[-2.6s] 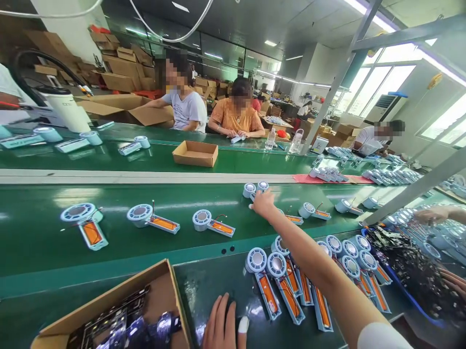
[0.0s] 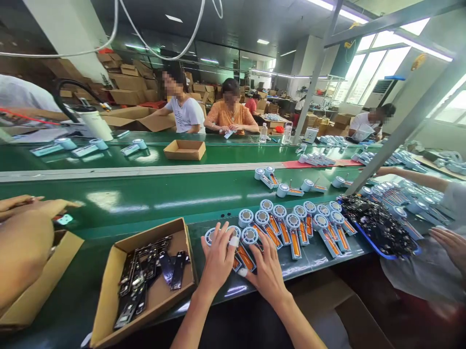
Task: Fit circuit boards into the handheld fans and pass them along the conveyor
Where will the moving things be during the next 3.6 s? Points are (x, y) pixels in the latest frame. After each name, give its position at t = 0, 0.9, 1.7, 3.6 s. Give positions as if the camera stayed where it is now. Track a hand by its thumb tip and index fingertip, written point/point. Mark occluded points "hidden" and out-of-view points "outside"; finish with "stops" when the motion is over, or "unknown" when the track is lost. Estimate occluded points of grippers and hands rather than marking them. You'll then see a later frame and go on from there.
light blue handheld fan: (215, 243) (220, 244) (216, 248) (227, 262)
black circuit board: hidden hidden (216, 274) (223, 283)
left hand: (231, 239)/(237, 230) (156, 254)/(157, 250) (225, 280)/(218, 298) (222, 285)/(220, 289)
right hand: (244, 266)/(250, 246) (234, 262)/(225, 259) (226, 258)/(219, 260) (226, 278)/(224, 279)

